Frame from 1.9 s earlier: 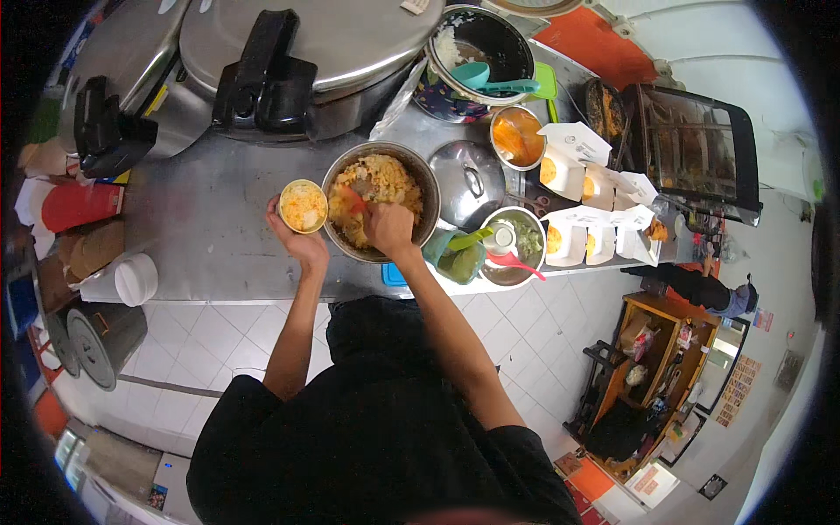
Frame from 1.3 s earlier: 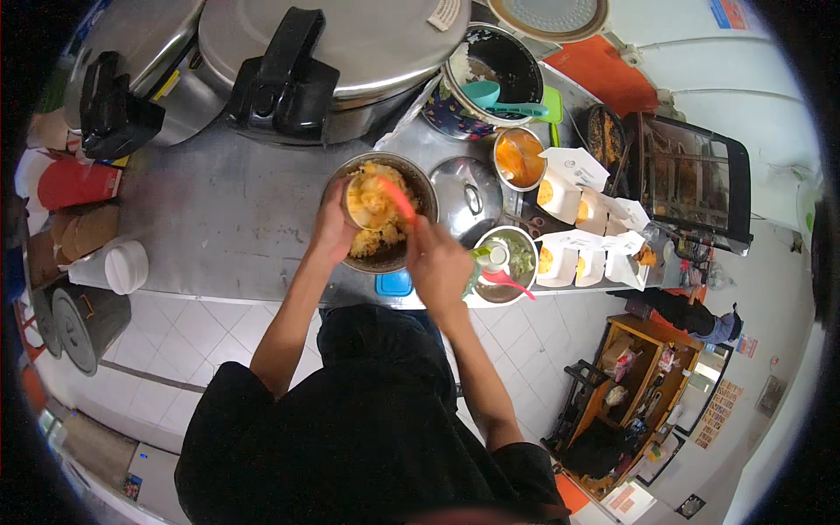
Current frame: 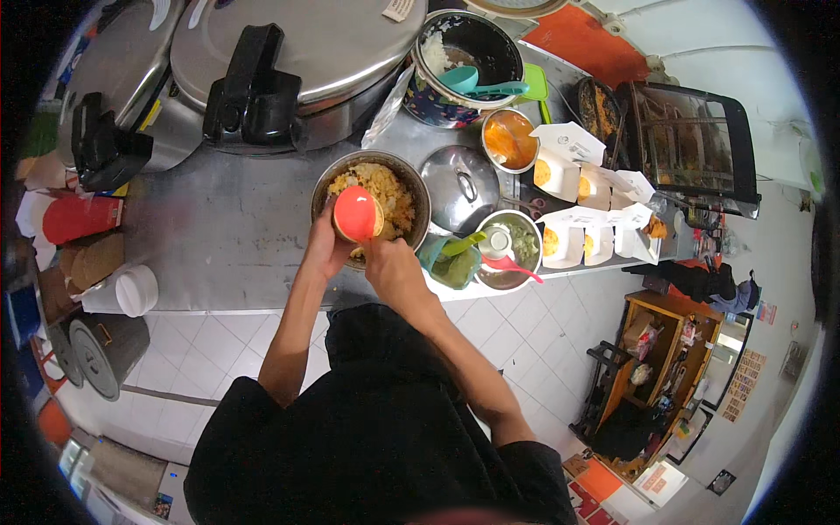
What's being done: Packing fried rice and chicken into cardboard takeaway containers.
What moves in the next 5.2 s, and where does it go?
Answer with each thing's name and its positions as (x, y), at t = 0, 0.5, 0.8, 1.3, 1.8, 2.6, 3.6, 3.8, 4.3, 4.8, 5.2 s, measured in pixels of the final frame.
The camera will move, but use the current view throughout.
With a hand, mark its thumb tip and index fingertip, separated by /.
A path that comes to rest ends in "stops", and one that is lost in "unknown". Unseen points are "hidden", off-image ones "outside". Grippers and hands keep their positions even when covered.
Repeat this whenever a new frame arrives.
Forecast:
small cream cup (rice mould): (358, 218) (331, 223) (302, 226) (290, 243) (320, 222) (335, 214) (616, 232) (614, 228) (600, 229) (628, 205) (319, 266)
red plastic rice paddle: (356, 218) (358, 224) (399, 207) (378, 232) (386, 212) (407, 205) (597, 315) (589, 322) (587, 316) (591, 306) (476, 236)
left hand: (331, 194)/(357, 191) (310, 208)/(336, 199) (268, 223)/(289, 206) (255, 243)/(271, 225) (285, 214)/(305, 198) (306, 209)/(330, 193) (623, 216)/(622, 219) (620, 229)/(619, 222) (596, 236)/(606, 222) (628, 218)/(631, 187) (289, 296)/(289, 250)
right hand: (374, 242)/(378, 249) (387, 249)/(391, 256) (415, 220)/(420, 222) (394, 230)/(403, 235) (416, 241)/(422, 232) (425, 232)/(433, 242) (595, 331)/(587, 328) (588, 337)/(580, 335) (586, 333)/(579, 330) (590, 325)/(582, 323) (501, 265)/(499, 257)

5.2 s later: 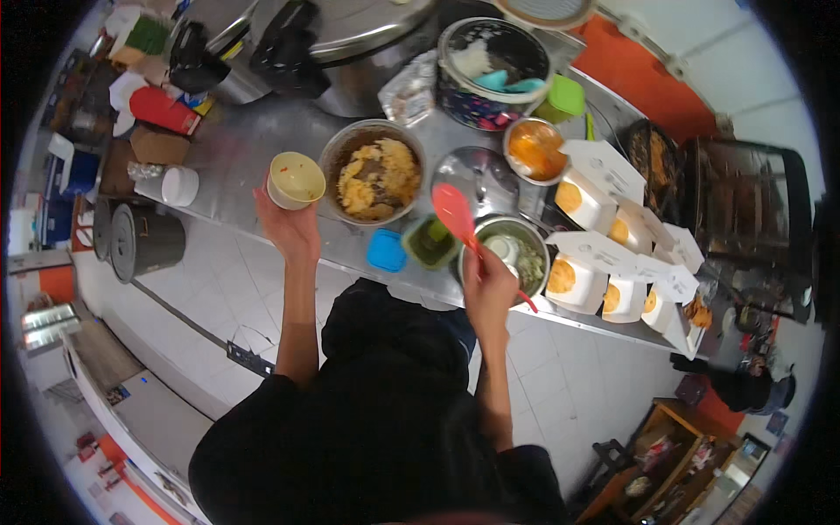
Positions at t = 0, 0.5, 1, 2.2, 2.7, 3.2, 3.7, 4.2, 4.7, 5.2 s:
small cream cup (rice mould): (295, 181) (306, 161) (311, 162) (306, 160) (312, 159) (319, 153) (318, 154) (359, 157) (356, 160) (314, 164)
red plastic rice paddle: (455, 215) (416, 168) (370, 186) (404, 165) (395, 168) (371, 167) (368, 191) (379, 151) (364, 160) (378, 194)
left hand: (258, 188)/(280, 161) (278, 171)/(290, 156) (281, 170)/(294, 156) (279, 165)/(292, 151) (282, 164)/(295, 148) (289, 155)/(304, 139) (288, 158)/(302, 143) (336, 139)/(357, 136) (338, 143)/(360, 139) (282, 167)/(296, 150)
right hand: (475, 254)/(477, 247) (414, 184)/(417, 186) (376, 188)/(384, 194) (400, 193)/(409, 184) (397, 188)/(400, 195) (382, 179)/(386, 190) (376, 198)/(389, 207) (385, 172)/(396, 168) (387, 175)/(391, 183) (384, 194)/(394, 202)

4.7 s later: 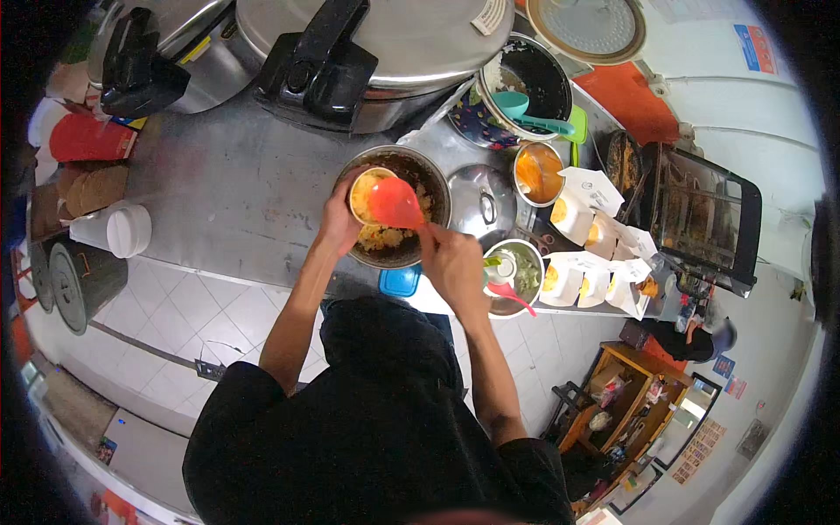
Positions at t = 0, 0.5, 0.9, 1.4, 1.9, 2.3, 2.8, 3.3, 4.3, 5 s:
small cream cup (rice mould): (373, 196) (316, 197) (313, 199) (319, 192) (397, 191) (383, 196) (323, 208) (320, 209) (320, 203) (345, 199)
red plastic rice paddle: (398, 206) (380, 217) (377, 194) (402, 213) (430, 189) (397, 206) (413, 196) (400, 224) (417, 225) (390, 199)
left hand: (349, 175)/(373, 167) (276, 205)/(288, 179) (282, 204)/(293, 182) (286, 184)/(304, 165) (377, 168)/(405, 170) (368, 168)/(393, 173) (294, 213)/(304, 187) (294, 219)/(299, 193) (287, 213)/(296, 188) unknown
right hand: (432, 229)/(433, 234) (389, 218)/(399, 224) (384, 201)/(393, 206) (422, 225)/(419, 226) (450, 228)/(451, 213) (422, 228)/(422, 232) (420, 207)/(428, 213) (415, 224)/(430, 222) (437, 235)/(437, 236) (410, 207)/(414, 206)

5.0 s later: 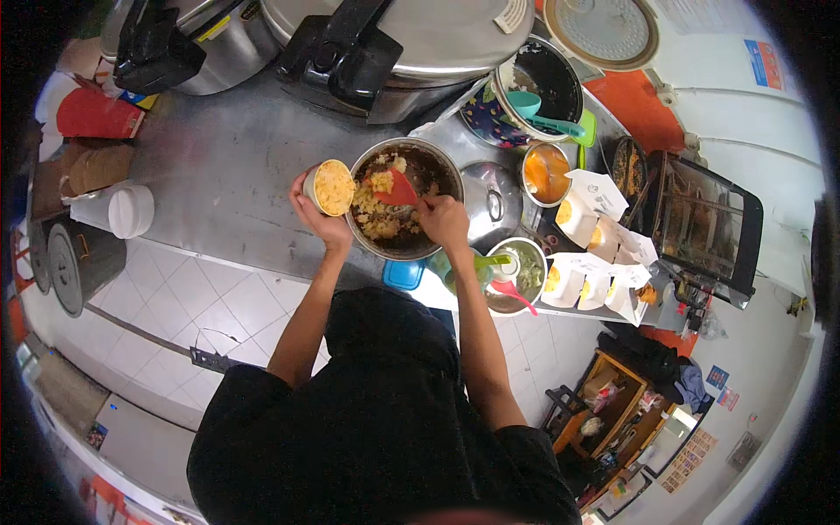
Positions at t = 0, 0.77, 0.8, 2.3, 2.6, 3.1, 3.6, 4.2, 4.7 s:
small cream cup (rice mould): (356, 188) (383, 186) (391, 189) (384, 174) (378, 174) (379, 180) (379, 178) (427, 224) (614, 273)
red plastic rice paddle: (399, 192) (437, 189) (435, 186) (416, 194) (419, 196) (408, 190) (398, 194) (441, 218) (441, 218)
right hand: (419, 200)/(423, 200) (453, 224)/(456, 215) (449, 224)/(455, 211) (430, 226)/(421, 228) (435, 226)/(421, 231) (423, 215)/(419, 225) (415, 220)/(411, 237) (493, 299)/(499, 286) (647, 281)/(651, 278)

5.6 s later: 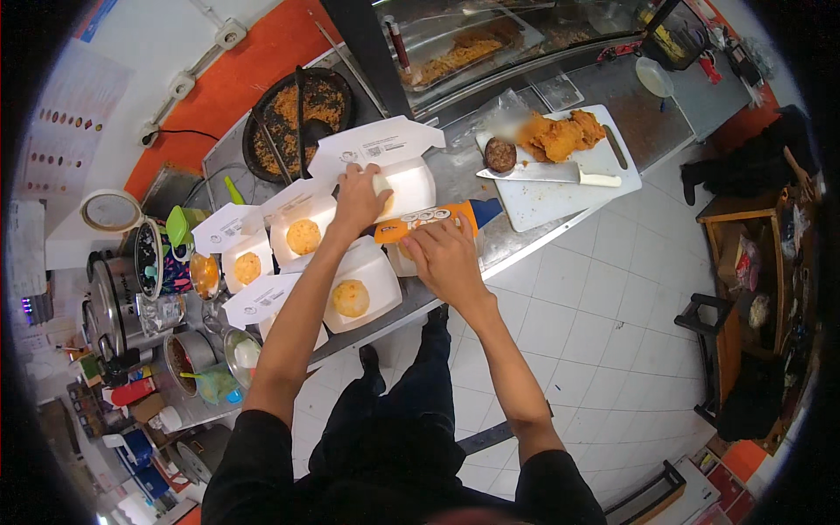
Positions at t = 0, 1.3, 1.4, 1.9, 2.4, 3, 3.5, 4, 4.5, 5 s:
small cream cup (rice mould): (379, 193) (186, 360) (181, 353) (188, 358) stops
left hand: (390, 191)/(378, 169) (178, 353)/(176, 355) (174, 361)/(174, 362) (208, 379)/(202, 374) (319, 323)/(312, 318) (571, 191)/(566, 171) (568, 192)/(570, 176) (584, 204)/(588, 183) (481, 192)/(471, 172) (514, 151)/(515, 149)
right hand: (411, 243)/(416, 238) (434, 379)/(472, 393) (444, 376)/(472, 371) (407, 349)/(412, 339) (520, 108)/(531, 102) (574, 164)/(559, 143) (565, 141)/(524, 145) (567, 120)/(525, 115) (492, 145)/(487, 124) (556, 172)/(517, 165)

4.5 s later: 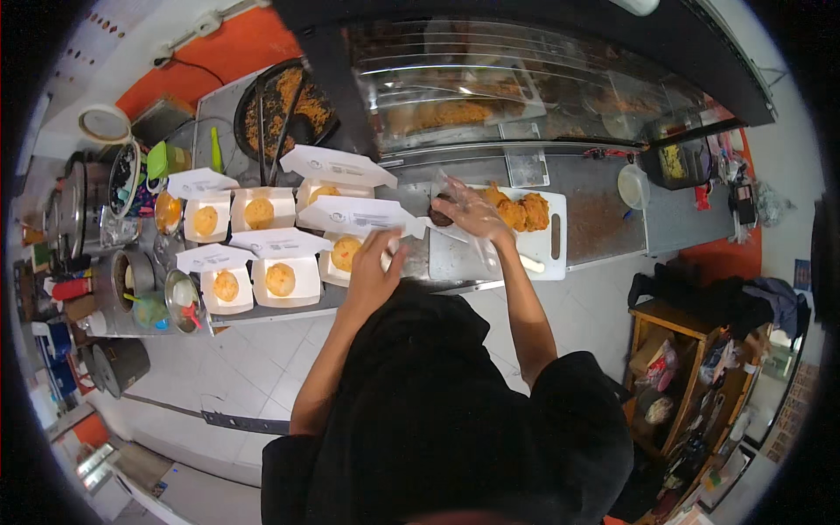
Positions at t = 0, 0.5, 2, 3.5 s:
brown stone pestle: (442, 210) (442, 210) (448, 207) (535, 249)
left hand: (405, 246)/(403, 227) (445, 225)/(449, 221) (369, 307)/(367, 297) (375, 310)/(372, 307)
right hand: (437, 204)/(446, 178) (464, 263)/(442, 237) (452, 204)/(459, 194) (526, 249)/(529, 240)

